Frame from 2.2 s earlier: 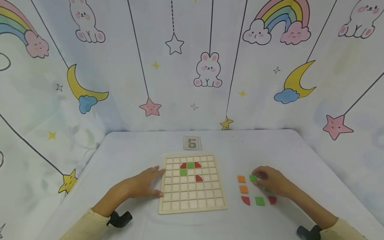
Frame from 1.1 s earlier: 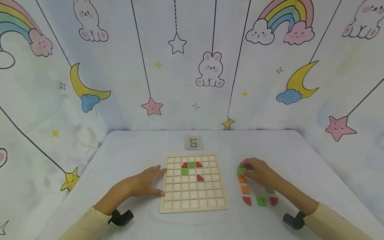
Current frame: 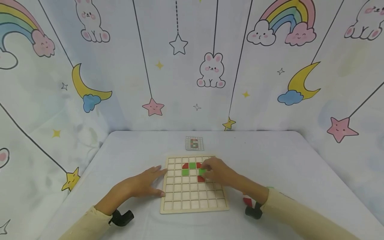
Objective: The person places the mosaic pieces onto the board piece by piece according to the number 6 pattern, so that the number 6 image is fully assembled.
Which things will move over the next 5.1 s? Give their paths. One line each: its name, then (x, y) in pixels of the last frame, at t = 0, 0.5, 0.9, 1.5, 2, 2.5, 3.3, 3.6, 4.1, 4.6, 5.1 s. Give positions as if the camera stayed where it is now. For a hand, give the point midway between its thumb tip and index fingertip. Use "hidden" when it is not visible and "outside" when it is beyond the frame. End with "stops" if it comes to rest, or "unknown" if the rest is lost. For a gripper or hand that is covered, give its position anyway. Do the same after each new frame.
green square tile: (202, 172) (195, 176) stops
orange square tile: (243, 180) (243, 180) (243, 180) (243, 180) (243, 180) (243, 180) (243, 180) (243, 180) (242, 178) (230, 173) (206, 172)
right hand: (203, 174) (195, 178) (194, 179) (195, 181) (209, 178) (242, 175) (245, 182) (245, 182) (244, 180) (231, 174) (208, 174)

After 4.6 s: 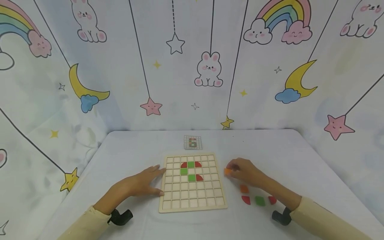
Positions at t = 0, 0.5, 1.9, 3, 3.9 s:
orange square tile: (228, 171) (205, 171) (183, 178) stops
right hand: (229, 173) (206, 172) (185, 181) (240, 172) (271, 188)

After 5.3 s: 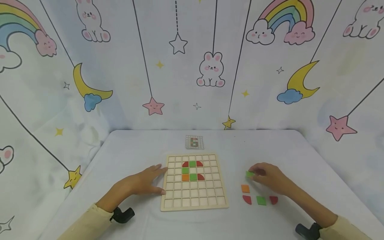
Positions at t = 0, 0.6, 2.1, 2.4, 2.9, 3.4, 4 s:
green square tile: (250, 175) (220, 175) (201, 184) stops
right hand: (251, 177) (221, 177) (204, 188) (204, 188) (218, 179) (239, 180) (247, 188)

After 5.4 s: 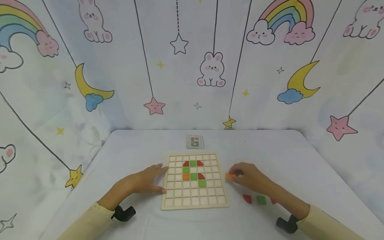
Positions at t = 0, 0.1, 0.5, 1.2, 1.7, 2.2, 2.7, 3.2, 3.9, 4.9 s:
orange square tile: (230, 177) (224, 176) (203, 176) (188, 182) stops
red quarter-circle tile: (274, 201) (274, 201) (274, 201) (274, 201) (274, 201) (274, 201) (274, 201) (274, 201) (275, 200) (264, 190)
right hand: (231, 179) (226, 177) (205, 178) (189, 185) (187, 187) (188, 187) (222, 180) (264, 186) (274, 200) (263, 194)

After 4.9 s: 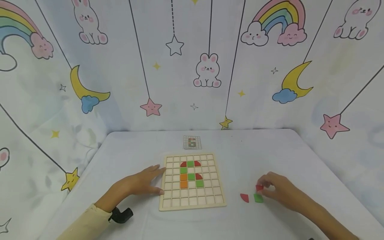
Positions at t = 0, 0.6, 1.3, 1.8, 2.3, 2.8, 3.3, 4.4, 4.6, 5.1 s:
red quarter-circle tile: (260, 188) (218, 188) (201, 191) stops
right hand: (260, 192) (217, 192) (200, 194) (200, 195) (201, 194) (201, 194) (201, 195) (245, 183) (256, 193) (261, 199)

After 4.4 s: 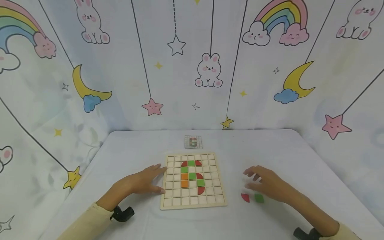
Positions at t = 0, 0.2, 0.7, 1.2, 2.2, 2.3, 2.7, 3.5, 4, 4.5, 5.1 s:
green square tile: (259, 198) (259, 198) (259, 197) (257, 194) (213, 183) (208, 183) (197, 188) (193, 192) stops
right hand: (246, 183) (257, 193) (261, 199) (259, 195) (215, 184) (210, 185) (198, 191) (194, 194) (194, 196) (219, 186) (245, 198)

